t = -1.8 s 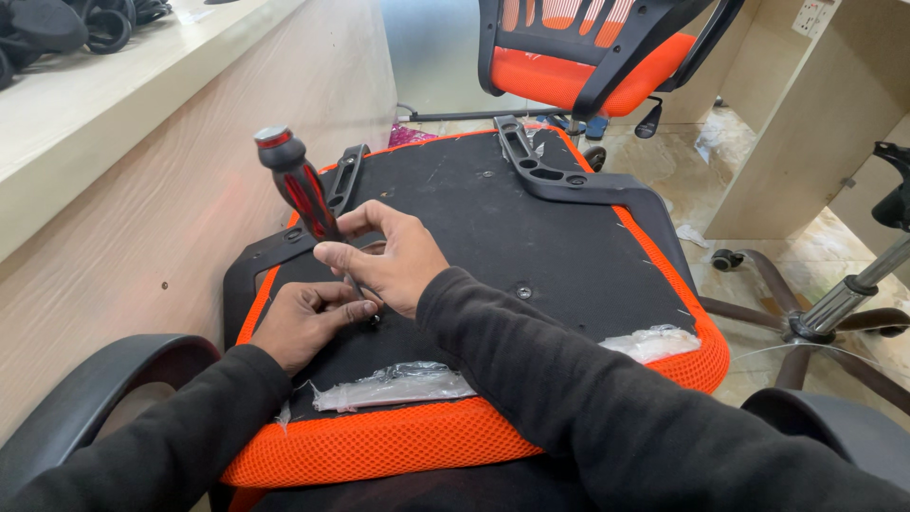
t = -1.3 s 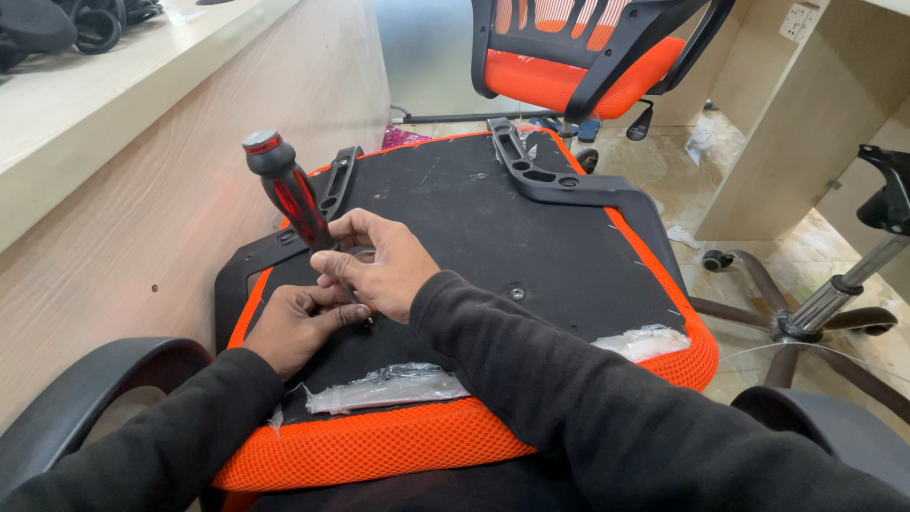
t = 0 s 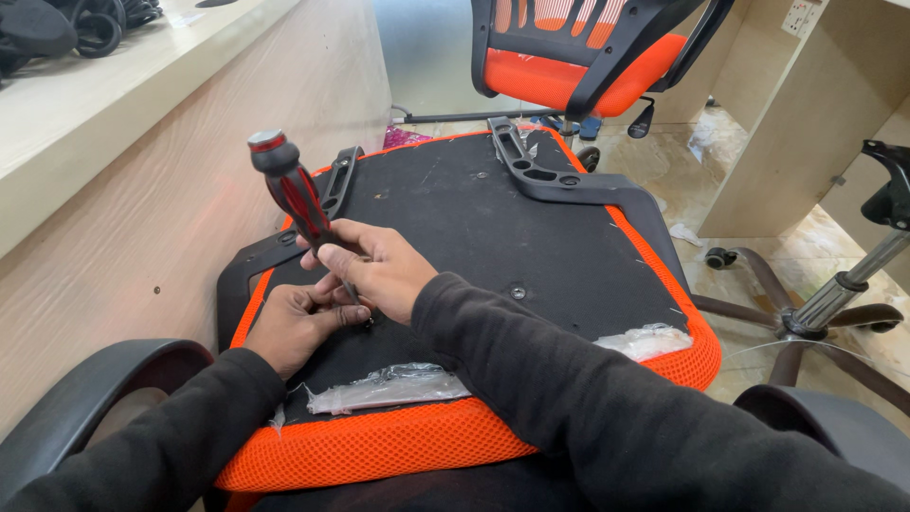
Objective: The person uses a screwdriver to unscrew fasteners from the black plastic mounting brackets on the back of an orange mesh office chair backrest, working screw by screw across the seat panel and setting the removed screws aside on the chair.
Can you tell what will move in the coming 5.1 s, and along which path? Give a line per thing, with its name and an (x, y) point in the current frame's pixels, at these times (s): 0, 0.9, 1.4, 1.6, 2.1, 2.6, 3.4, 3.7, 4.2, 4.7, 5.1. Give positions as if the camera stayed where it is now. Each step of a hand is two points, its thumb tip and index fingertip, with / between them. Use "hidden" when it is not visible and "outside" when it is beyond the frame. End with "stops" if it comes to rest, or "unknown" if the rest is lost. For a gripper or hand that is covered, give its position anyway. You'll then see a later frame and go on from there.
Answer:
red and black screwdriver: (309, 219) (323, 213) (317, 219) (315, 218) (316, 219) (381, 171) (526, 166) (520, 171) (509, 175) (505, 176) (514, 176)
small dark screw: (368, 321) (368, 323) (366, 324) (369, 322) (370, 325) (427, 311) (519, 288) (520, 289) (517, 290) hidden hidden
left hand: (361, 313)/(369, 304) (356, 309)/(366, 299) (357, 311)/(366, 303) (357, 312)/(366, 305) (359, 312)/(365, 307) (361, 282)/(373, 294) (489, 256)/(491, 271) (501, 265)/(502, 277) (511, 281)/(507, 270) (519, 283)/(511, 281) (524, 285)/(512, 278)
right hand: (313, 246)/(302, 238) (326, 240)/(312, 235) (318, 257)/(341, 243) (327, 253)/(310, 242) (322, 262)/(319, 240) (389, 204)/(377, 201) (528, 185)/(507, 183) (520, 189)/(501, 187) (509, 196)/(490, 194) (501, 202)/(504, 188) (519, 187)/(496, 196)

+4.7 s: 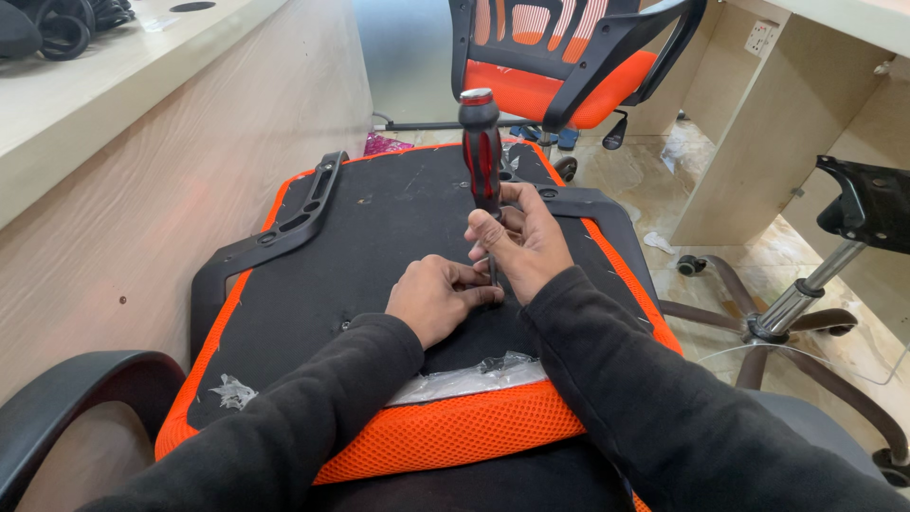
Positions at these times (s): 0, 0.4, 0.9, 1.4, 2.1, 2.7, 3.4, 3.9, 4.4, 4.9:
right hand: (480, 215)/(483, 201) (498, 200)/(476, 209) (489, 208)/(469, 206) (484, 215)/(472, 202) (493, 205)/(489, 198) (489, 210)/(490, 196) (495, 211)/(490, 198) (494, 208)/(491, 197) (496, 207)/(496, 199) (503, 204)/(501, 192)

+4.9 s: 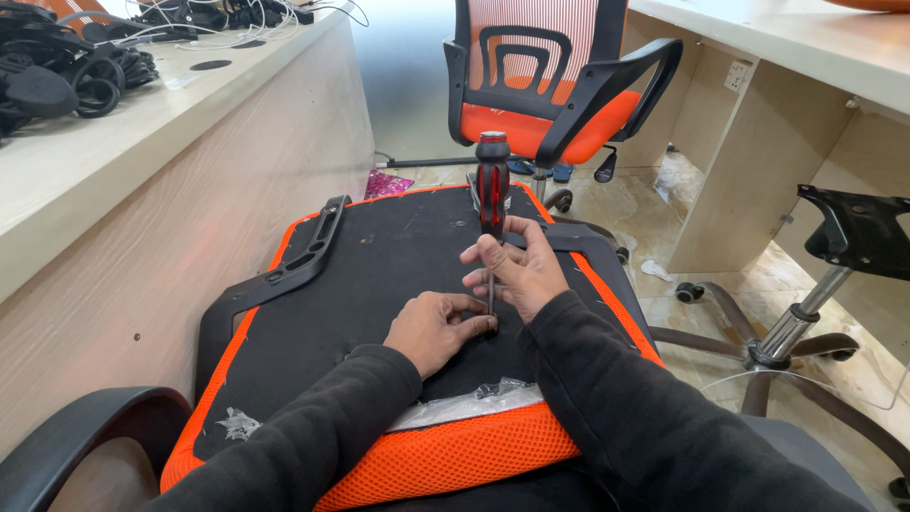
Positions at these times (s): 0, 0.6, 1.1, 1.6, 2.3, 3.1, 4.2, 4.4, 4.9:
right hand: (494, 241)/(492, 230) (486, 246)/(488, 234) (483, 246)/(477, 237) (478, 253)/(474, 242) (482, 269)/(475, 266) (478, 277)/(480, 274) (482, 276)/(483, 274) (482, 279)/(486, 275) (475, 279)/(487, 272)

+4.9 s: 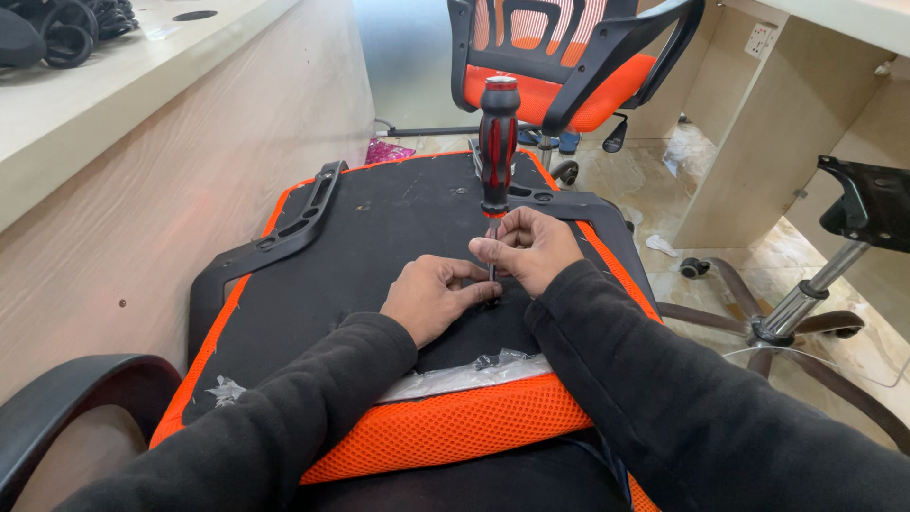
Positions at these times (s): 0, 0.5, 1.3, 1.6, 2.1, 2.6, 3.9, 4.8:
left hand: (496, 290)/(490, 284) (492, 287)/(493, 280) (497, 290)/(490, 280) (493, 281)/(498, 274) (495, 285)/(498, 277) (497, 286)/(497, 285) (505, 305)/(493, 294) (503, 308)/(492, 295)

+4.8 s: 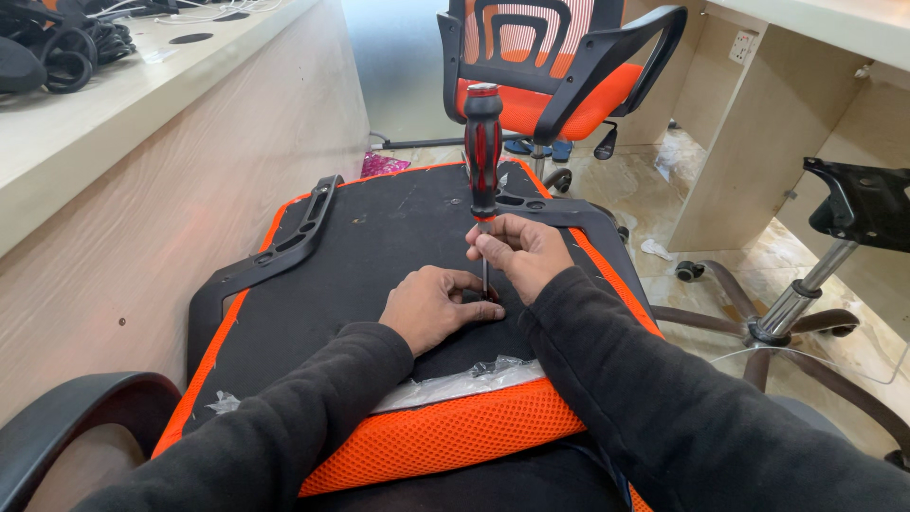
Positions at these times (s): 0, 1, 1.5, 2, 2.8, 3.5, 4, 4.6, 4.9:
red and black screwdriver: (483, 188) (482, 189) (477, 189) (488, 187) (474, 188) (475, 190) (472, 190) (470, 190) (463, 194)
left hand: (500, 316)/(488, 304) (501, 317)/(488, 305) (501, 314)/(485, 300) (491, 294)/(489, 286) (493, 292)/(488, 289) (489, 294)/(484, 290) (492, 295)/(487, 295) (493, 295)/(488, 294) (491, 294)/(497, 287)

